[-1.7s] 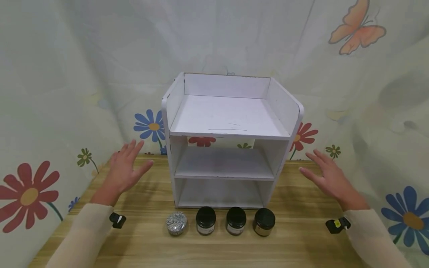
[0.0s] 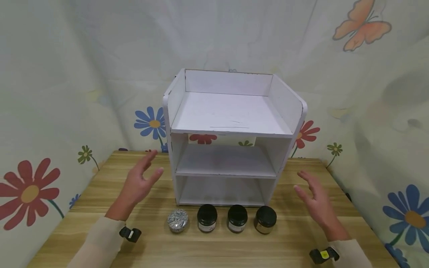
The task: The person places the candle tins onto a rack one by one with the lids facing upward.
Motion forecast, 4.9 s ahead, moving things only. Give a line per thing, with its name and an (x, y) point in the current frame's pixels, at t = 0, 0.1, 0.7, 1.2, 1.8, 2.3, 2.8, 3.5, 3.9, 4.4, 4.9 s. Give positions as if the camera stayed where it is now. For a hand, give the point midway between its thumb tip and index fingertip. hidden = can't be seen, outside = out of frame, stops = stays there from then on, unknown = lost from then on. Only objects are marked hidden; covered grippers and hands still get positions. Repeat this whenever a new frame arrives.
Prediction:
left hand: (157, 160) (158, 160) (167, 163) (173, 164) (174, 164) (173, 163) (173, 161) stops
right hand: (290, 178) (289, 180) (283, 191) (278, 198) (275, 203) (271, 208) (266, 211) (263, 211) (262, 212) stops

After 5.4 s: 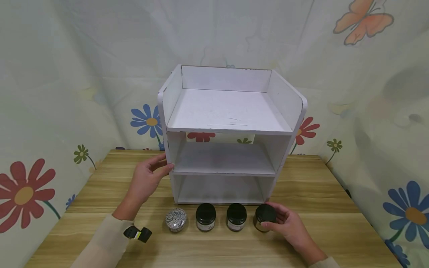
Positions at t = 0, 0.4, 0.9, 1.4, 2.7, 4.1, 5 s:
amber candle jar with black lid and tan label: (265, 217) (264, 218) (265, 218) (265, 217) (266, 213) (267, 209) (267, 209)
right hand: (258, 212) (257, 212) (257, 212) (258, 212) (259, 206) (261, 202) (261, 201)

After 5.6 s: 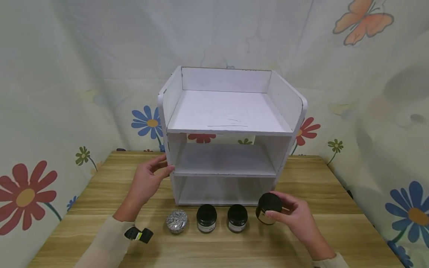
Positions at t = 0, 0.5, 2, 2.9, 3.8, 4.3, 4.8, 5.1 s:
amber candle jar with black lid and tan label: (269, 208) (268, 208) (265, 204) (263, 202) (259, 200) (256, 199) (254, 198) (253, 197)
right hand: (263, 200) (262, 200) (259, 197) (258, 194) (253, 192) (250, 191) (248, 190) (247, 189)

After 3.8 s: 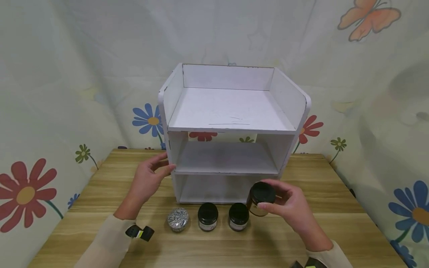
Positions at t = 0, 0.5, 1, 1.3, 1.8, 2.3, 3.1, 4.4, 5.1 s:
amber candle jar with black lid and tan label: (261, 199) (258, 198) (256, 197) (255, 196) (252, 194) (246, 192) (240, 190) (230, 180) (227, 180)
right hand: (255, 191) (252, 190) (250, 189) (249, 188) (246, 187) (241, 184) (234, 182) (224, 172) (220, 172)

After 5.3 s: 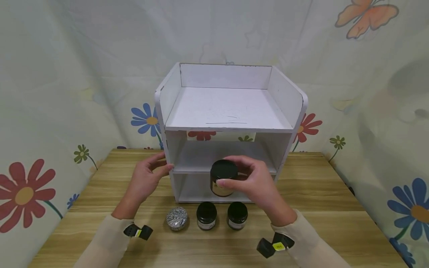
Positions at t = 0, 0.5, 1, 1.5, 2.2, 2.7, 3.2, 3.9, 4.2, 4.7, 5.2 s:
amber candle jar with black lid and tan label: (224, 178) (220, 174) (217, 170) (215, 168) (211, 160) (206, 154) (203, 147) (198, 139) (197, 135) (195, 131) (194, 125)
right hand: (217, 170) (213, 167) (210, 163) (208, 161) (204, 153) (198, 146) (196, 139) (192, 130) (191, 126) (188, 123) (186, 117)

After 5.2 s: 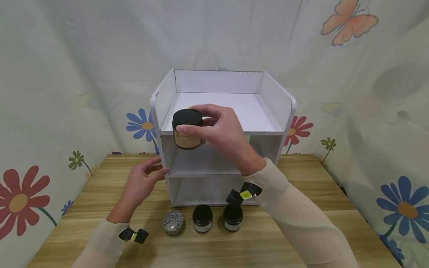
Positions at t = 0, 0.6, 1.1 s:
amber candle jar with black lid and tan label: (188, 129) (184, 120) (182, 114)
right hand: (181, 121) (177, 112) (176, 105)

